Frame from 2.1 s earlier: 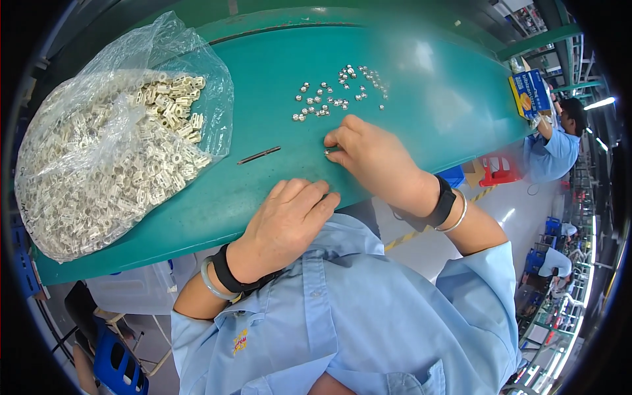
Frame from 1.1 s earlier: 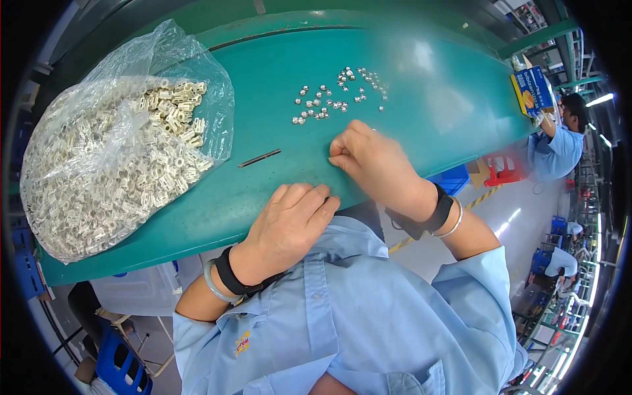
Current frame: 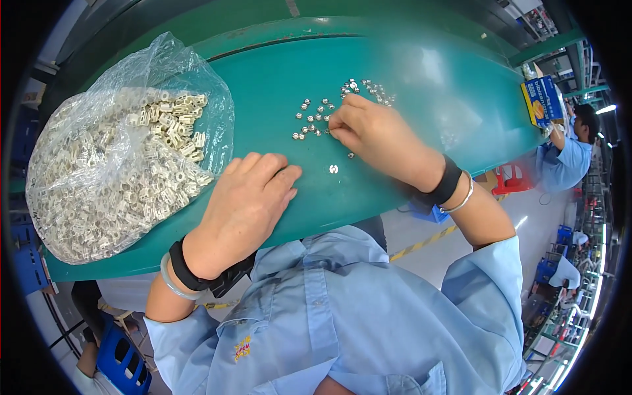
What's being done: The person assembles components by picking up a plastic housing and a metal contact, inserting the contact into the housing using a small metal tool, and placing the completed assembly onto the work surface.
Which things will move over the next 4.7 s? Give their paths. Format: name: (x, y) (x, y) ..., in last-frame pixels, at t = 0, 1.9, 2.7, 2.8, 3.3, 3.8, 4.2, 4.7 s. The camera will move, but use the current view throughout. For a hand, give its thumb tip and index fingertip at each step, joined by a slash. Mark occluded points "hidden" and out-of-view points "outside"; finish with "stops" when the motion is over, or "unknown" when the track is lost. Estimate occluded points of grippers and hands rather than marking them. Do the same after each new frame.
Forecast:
left hand: (284, 198)/(296, 172) (294, 222)/(304, 203) (271, 199)/(294, 172) (278, 179)/(304, 152) (310, 148)/(332, 125) (280, 208)/(304, 180) (271, 215)/(292, 192) (275, 215)/(293, 194)
right hand: (337, 134)/(337, 129) (333, 151)/(330, 142) (377, 130)/(365, 117) (379, 128)/(365, 116) (397, 128)/(390, 117) (389, 134)/(386, 126) (396, 122)/(395, 114) (391, 126)/(393, 121)

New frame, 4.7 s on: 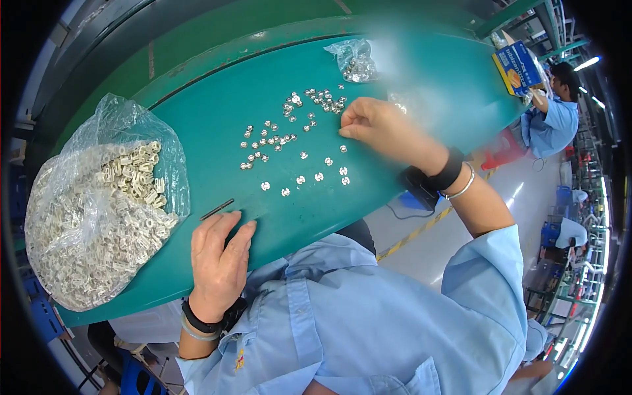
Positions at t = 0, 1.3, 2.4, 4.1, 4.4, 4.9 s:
right hand: (345, 132)/(347, 125) (330, 124)/(327, 117) (328, 121)/(327, 116) (325, 133)/(326, 125) (327, 148)/(325, 141) (312, 158)/(309, 149)

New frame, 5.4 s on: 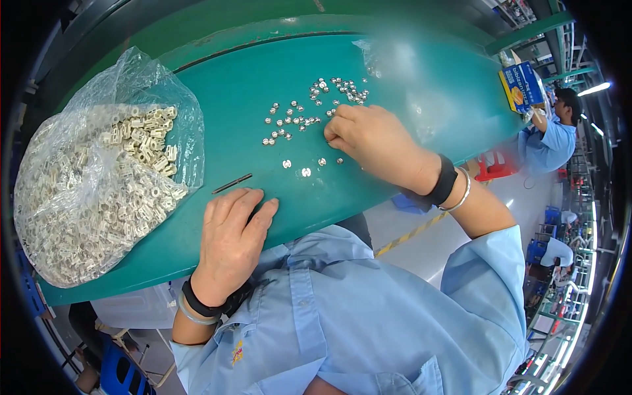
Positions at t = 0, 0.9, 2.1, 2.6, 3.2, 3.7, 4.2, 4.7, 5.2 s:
small round metal contact: hidden (320, 139) (300, 154) (292, 152) (286, 155) (286, 169) (304, 170) hidden hidden
left hand: (262, 223)/(272, 202) (276, 204)/(281, 182) (292, 158)/(306, 165) (285, 157)/(297, 159) (282, 161)/(291, 163) (279, 176)/(289, 174) (301, 179)/(309, 173) (264, 207)/(274, 194) (262, 214)/(274, 203)
right hand: (336, 143)/(335, 137) (325, 139)/(324, 136) (308, 157)/(301, 146) (301, 158)/(296, 145) (315, 145)/(312, 136) (332, 150)/(330, 144) (314, 170)/(313, 160) (311, 150)/(308, 142) (284, 134)/(279, 124)

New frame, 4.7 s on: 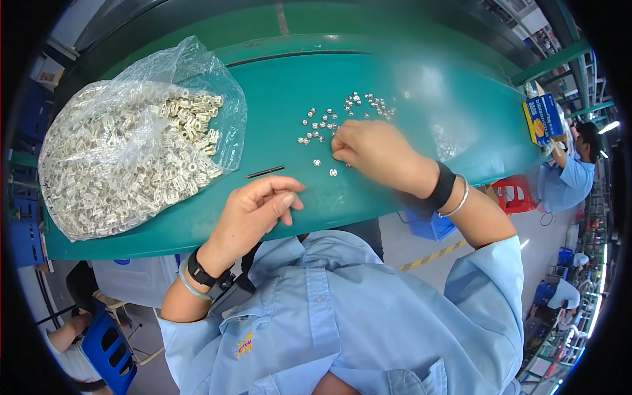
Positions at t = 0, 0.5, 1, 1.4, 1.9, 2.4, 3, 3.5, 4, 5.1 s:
small round metal contact: hidden hidden (302, 144) (315, 155) (320, 153) (316, 148) (327, 159) (342, 165) (340, 162) (334, 172)
left hand: (291, 196)/(302, 188) (287, 203)/(300, 196) (296, 156)/(307, 151) (310, 158)/(320, 156) (314, 156)/(321, 155) (309, 147)/(313, 148) (321, 157)/(324, 161) (334, 165)/(339, 166) (336, 170)/(339, 168) (325, 174)/(327, 173)
right hand: (340, 155)/(338, 148) (317, 137)/(314, 128) (307, 145)/(305, 143) (322, 152)/(318, 146) (326, 153)/(320, 146) (348, 147)/(341, 138) (379, 146)/(374, 139) (359, 168)/(359, 159) (349, 168)/(346, 160) (344, 169)/(338, 162)

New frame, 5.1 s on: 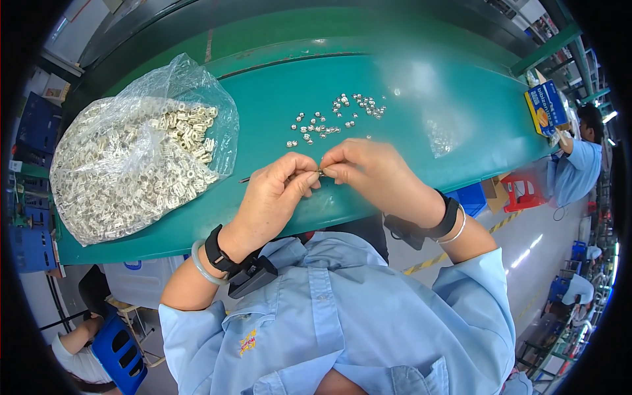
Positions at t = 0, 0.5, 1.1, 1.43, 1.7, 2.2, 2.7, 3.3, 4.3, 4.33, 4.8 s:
thin dark metal tool: (245, 180) (245, 180) hidden hidden hidden hidden (243, 171) (350, 176) (381, 173) (380, 174) (357, 164)
small round metal contact: (321, 173) (322, 171) (313, 155) hidden hidden hidden hidden hidden hidden hidden hidden
left hand: (312, 176)/(315, 174) (317, 174)/(320, 172) (310, 156)/(309, 156) (325, 146)/(323, 146) (328, 147)/(321, 147) (297, 139)/(298, 132) (186, 213)/(189, 204) (209, 148)/(203, 142) (289, 190)/(296, 168) (291, 191)/(298, 170) (310, 201)/(310, 181)
right hand: (330, 170)/(325, 163) (332, 170)/(328, 160) (350, 140)/(351, 134) (353, 140)/(354, 133) (373, 132)/(373, 126) (391, 141)/(388, 135) (267, 163)/(265, 157) (361, 161)/(356, 150) (390, 172)/(389, 158) (387, 171)/(386, 158) (371, 165)/(367, 155)

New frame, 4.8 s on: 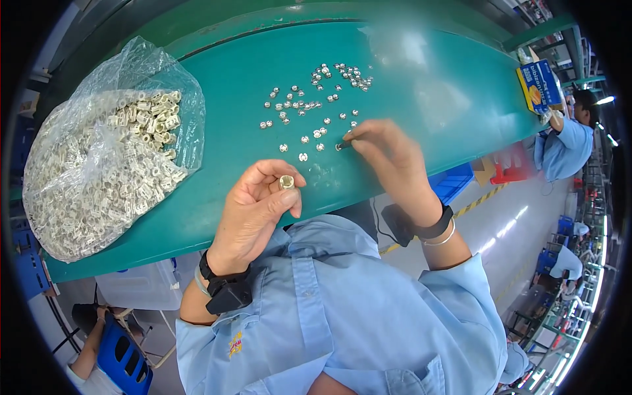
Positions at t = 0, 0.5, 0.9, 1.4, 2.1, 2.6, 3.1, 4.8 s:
thin dark metal tool: (346, 145) (345, 145) (342, 146) (348, 148) (309, 174) (305, 175) (302, 179) (342, 160)
cream plastic housing: (286, 183) (288, 185) (294, 186) (290, 178) (296, 176) (295, 176) (294, 177) (241, 5)
small round metal contact: (339, 147) (340, 147) (339, 148) (338, 152) (297, 178) (294, 179) (295, 179) hidden
right hand: (360, 144)/(355, 133) (359, 144)/(353, 136) (354, 147)/(351, 141) (365, 151)/(357, 142) (326, 172)/(315, 164) (323, 174)/(312, 166) (320, 178)/(309, 170) (357, 165)/(358, 155)

